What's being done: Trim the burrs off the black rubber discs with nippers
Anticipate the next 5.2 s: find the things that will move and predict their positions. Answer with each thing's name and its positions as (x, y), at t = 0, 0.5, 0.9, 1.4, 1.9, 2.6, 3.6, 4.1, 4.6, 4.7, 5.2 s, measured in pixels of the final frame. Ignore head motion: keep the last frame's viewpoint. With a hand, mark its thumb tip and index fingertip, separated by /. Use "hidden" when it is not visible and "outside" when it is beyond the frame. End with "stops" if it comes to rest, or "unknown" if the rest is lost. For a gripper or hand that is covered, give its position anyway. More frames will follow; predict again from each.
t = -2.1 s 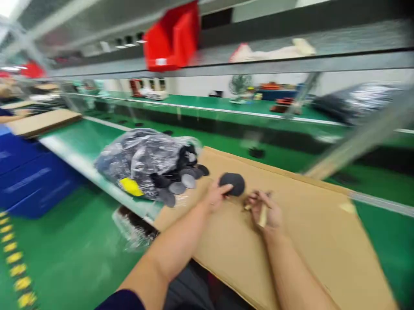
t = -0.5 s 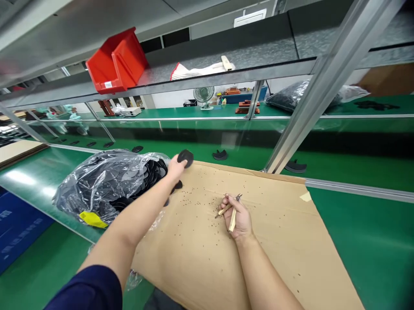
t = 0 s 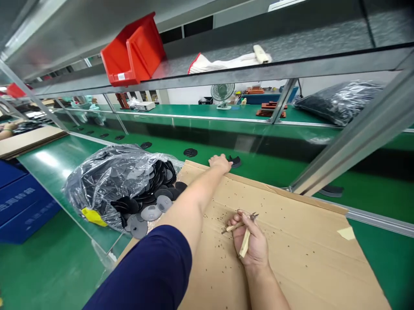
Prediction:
nippers with cream handles: (246, 230) (236, 223) (227, 221) (214, 225) (212, 226) (220, 225) (205, 230) (204, 231) (203, 229) (202, 227) (221, 185)
curved black rubber piece with stem: (235, 160) (236, 165) (190, 206) (191, 210) (190, 212) (195, 209) (191, 214) (193, 219) (193, 218) (193, 217) (197, 217)
left hand: (231, 162)/(223, 159) (232, 167)/(230, 157) (192, 195)/(193, 194) (195, 206)/(194, 195) (196, 209)/(196, 198) (198, 209)/(196, 200) (196, 208)/(200, 204) (199, 212)/(203, 207) stops
right hand: (242, 213)/(241, 211) (230, 217)/(238, 205) (218, 225)/(224, 209) (209, 228)/(212, 215) (210, 229)/(210, 216) (213, 227)/(212, 216) (206, 236)/(204, 218) (206, 237)/(204, 220) (211, 237)/(204, 224) (210, 238)/(203, 223) (211, 193)/(212, 188)

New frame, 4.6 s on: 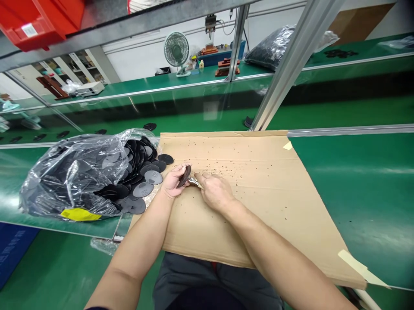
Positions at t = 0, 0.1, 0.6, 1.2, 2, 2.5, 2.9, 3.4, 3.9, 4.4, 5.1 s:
nippers with cream handles: (195, 182) (193, 181) (200, 140) (173, 152) (225, 167) (214, 170) (214, 169) (213, 171) (212, 171) (207, 176) (211, 171)
curved black rubber piece with stem: (184, 176) (184, 175) (194, 173) (200, 195) (186, 163) (188, 168) (194, 171) (196, 173) (197, 173) (195, 170) (197, 166)
black rubber disc: (166, 159) (166, 159) (166, 159) (172, 158) (213, 155) (199, 165) (196, 169) (196, 170) (197, 171) (195, 169) (197, 165)
left hand: (188, 168)/(189, 165) (188, 167)/(189, 164) (187, 167)/(191, 163) (187, 187)/(199, 177) (189, 166)/(185, 163) (194, 167)/(193, 161) (197, 172)/(198, 164) (198, 174)/(200, 167) (199, 175)/(200, 169) (193, 168)/(194, 164) (192, 168)/(191, 163)
right hand: (203, 184)/(195, 178) (202, 185)/(194, 178) (193, 150)/(193, 146) (171, 157)/(169, 152) (213, 163)/(221, 156) (202, 167)/(205, 165) (204, 168)/(206, 169) (200, 171)/(202, 172) (200, 173)/(205, 175) (198, 173)/(195, 170) (204, 169)/(203, 166)

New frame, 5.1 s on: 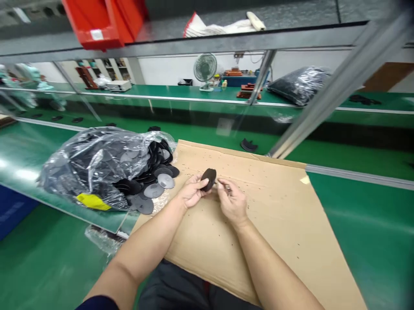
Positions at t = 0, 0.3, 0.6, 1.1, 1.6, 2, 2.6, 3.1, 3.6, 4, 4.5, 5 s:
nippers with cream handles: (227, 189) (237, 189) (240, 185) (245, 186) (234, 184) (222, 193) (223, 191) (223, 193) (222, 194) (221, 194) (225, 192) (219, 195)
curved black rubber piece with stem: (208, 179) (193, 144) (175, 134) stops
black rubber disc: (209, 178) (194, 143) (175, 134) stops
curved black rubber piece with stem: (248, 146) (248, 146) (248, 146) (267, 134) (214, 180) (209, 185) (209, 183) (210, 185) (210, 184) (209, 185) (209, 179) (211, 186)
left hand: (208, 181)/(206, 175) (193, 145)/(192, 140) (207, 135)/(206, 129) (256, 146)/(250, 135) (213, 174)/(208, 170) (209, 182)/(205, 177) (208, 182)/(205, 176) (209, 182)/(205, 177) (209, 182)/(206, 178) (209, 183)/(205, 178) (208, 180)/(203, 174) (207, 180)/(205, 175)
right hand: (221, 185)/(219, 181) (229, 178)/(235, 180) (234, 176)/(236, 181) (237, 176)/(241, 182) (226, 179)/(235, 167) (220, 195)/(219, 185) (221, 192)/(220, 186) (223, 196)/(218, 189) (222, 196)/(217, 191) (225, 198)/(218, 189) (226, 196)/(220, 190) (221, 199)/(215, 191)

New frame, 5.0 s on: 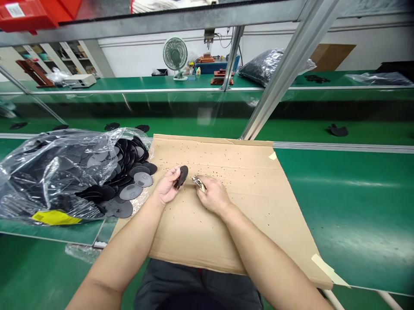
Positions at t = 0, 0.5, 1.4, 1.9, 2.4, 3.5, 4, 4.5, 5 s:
nippers with cream handles: (199, 183) (192, 188) (200, 186) hidden hidden (212, 175) (212, 178) (211, 180) (214, 178)
curved black rubber piece with stem: (181, 177) (181, 182) (184, 176) (187, 171) (189, 166) (201, 178) (199, 180) stops
black rubber disc: (150, 168) (150, 168) (150, 168) hidden hidden (201, 174) (198, 176) stops

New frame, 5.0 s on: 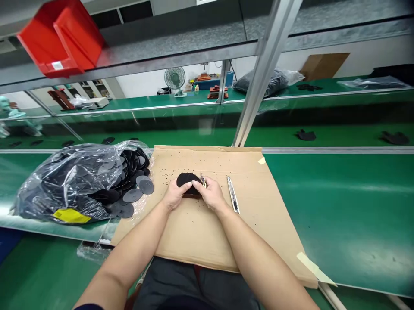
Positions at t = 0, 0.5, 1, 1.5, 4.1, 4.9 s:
nippers with cream handles: (203, 181) (200, 181) (203, 183) (197, 187) hidden hidden
curved black rubber piece with stem: (189, 183) (194, 183) (197, 184) (192, 184) hidden (160, 142)
black rubber disc: (189, 180) (189, 179) (193, 181) (190, 183) hidden (160, 142)
left hand: (191, 183)/(191, 176) (188, 182)/(191, 176) (189, 180)/(189, 175) (184, 176)/(192, 177) unknown
right hand: (193, 181)/(196, 184) (191, 181)/(193, 181) (191, 180)/(194, 182) (189, 185)/(187, 183) unknown

